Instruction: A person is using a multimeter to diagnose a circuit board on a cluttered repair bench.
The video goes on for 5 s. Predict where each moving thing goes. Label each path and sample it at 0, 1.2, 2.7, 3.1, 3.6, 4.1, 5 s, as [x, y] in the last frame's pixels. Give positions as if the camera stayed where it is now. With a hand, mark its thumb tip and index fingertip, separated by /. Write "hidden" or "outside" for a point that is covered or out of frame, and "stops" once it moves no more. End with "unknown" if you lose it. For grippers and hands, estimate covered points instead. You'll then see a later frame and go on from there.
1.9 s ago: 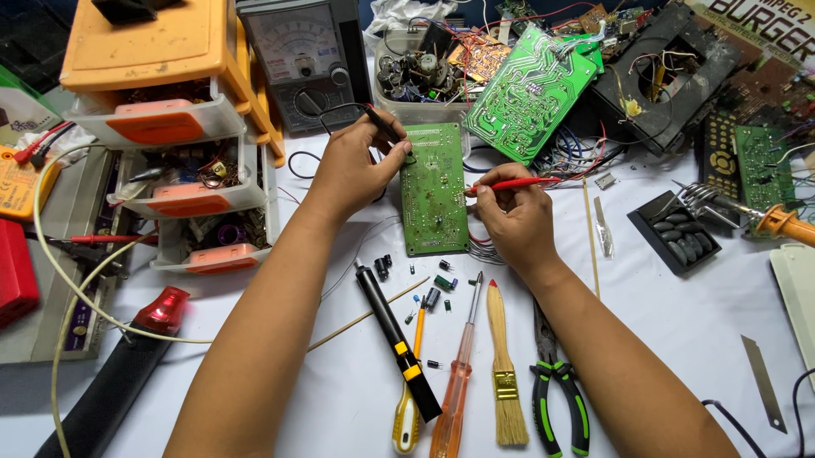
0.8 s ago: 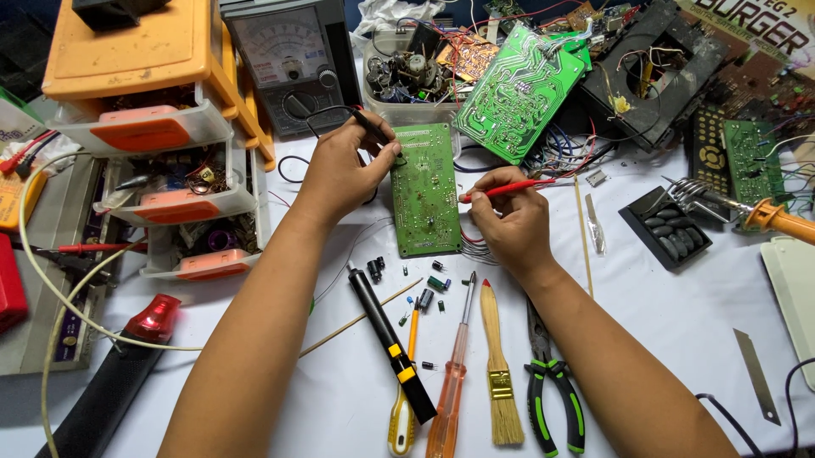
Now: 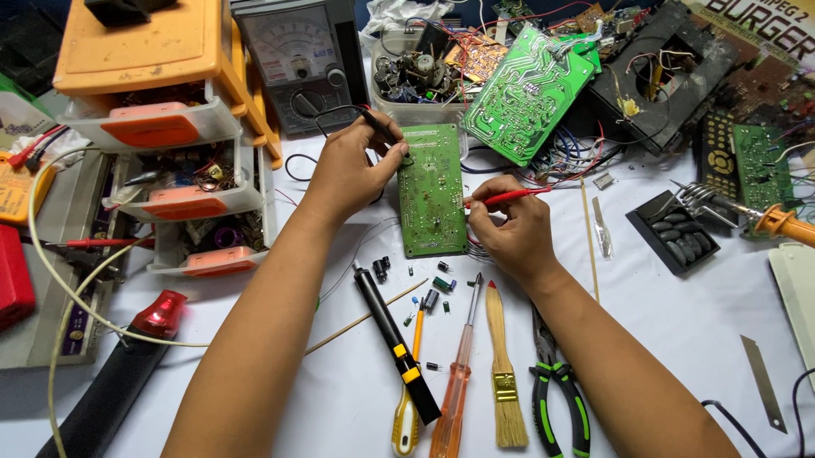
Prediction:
right hand: [473, 207]/[477, 197] [471, 205]/[473, 199] [474, 192]/[478, 189] [475, 193]/[476, 187] [477, 191]/[476, 189] [482, 186]/[484, 183] [474, 193]/[477, 189]

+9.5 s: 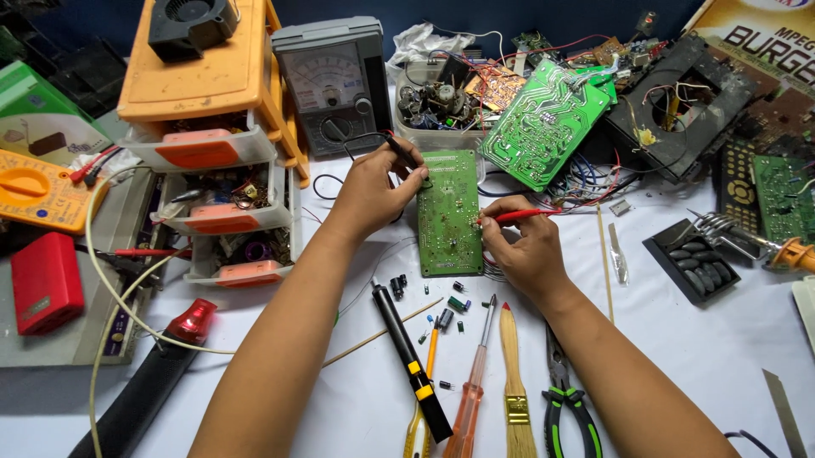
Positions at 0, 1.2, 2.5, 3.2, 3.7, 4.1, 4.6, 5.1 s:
black multimeter probe: [402, 155] [403, 154] [421, 172] stops
left hand: [421, 173]/[421, 163] [421, 174]/[422, 163] [434, 195]/[440, 185] stops

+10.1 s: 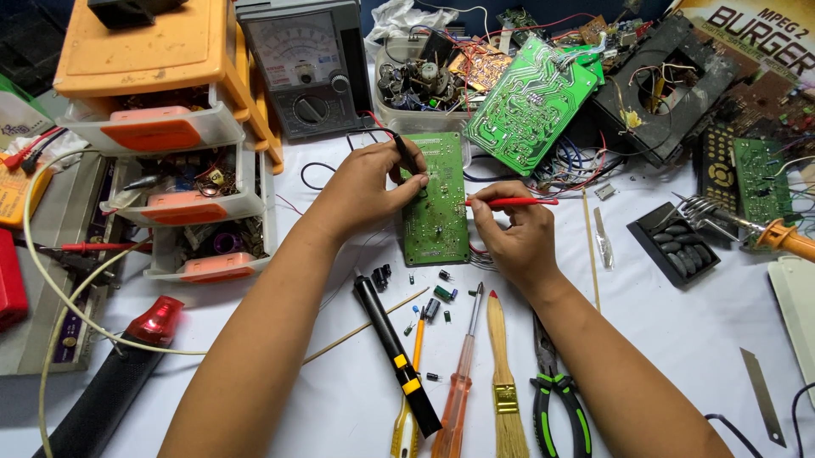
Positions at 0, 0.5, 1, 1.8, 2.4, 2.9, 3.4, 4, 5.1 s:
red multimeter probe: [504, 202] [496, 206] [494, 206] [494, 205] [498, 208] [497, 209] [493, 211] [482, 221] [491, 212]
right hand: [480, 202]/[482, 199] [462, 208]/[466, 202] [461, 209]/[465, 201] [463, 206]/[467, 200] [467, 207]/[472, 204] [466, 213]/[472, 209] [459, 214]/[462, 210] [455, 221]/[452, 213] [461, 218]/[459, 209]

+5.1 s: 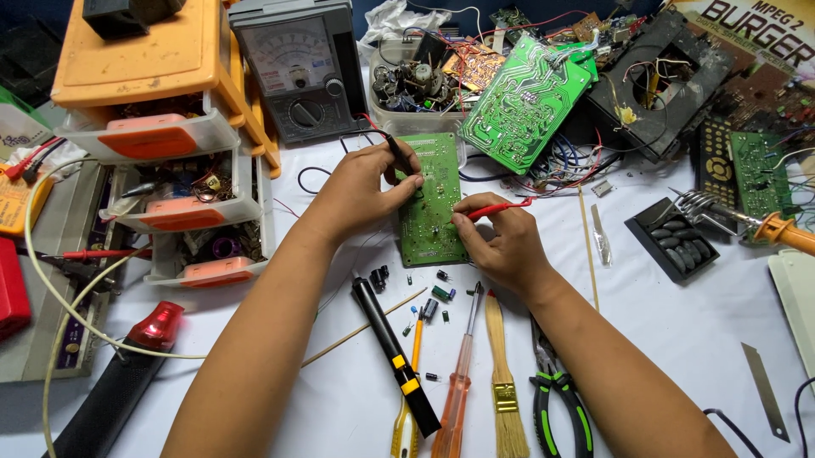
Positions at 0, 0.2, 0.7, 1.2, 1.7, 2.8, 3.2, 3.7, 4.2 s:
red multimeter probe: [486, 211] [485, 212] [479, 218] [472, 225] [470, 227] [493, 208] [495, 208] [490, 214] [485, 217]
right hand: [456, 218]/[455, 209] [457, 218]/[455, 208] [453, 221]/[448, 212] [448, 227]/[443, 217] [446, 229]/[442, 219] [466, 214]/[465, 210] [464, 218]/[462, 211] [463, 224]/[460, 216] [459, 226]/[456, 218]

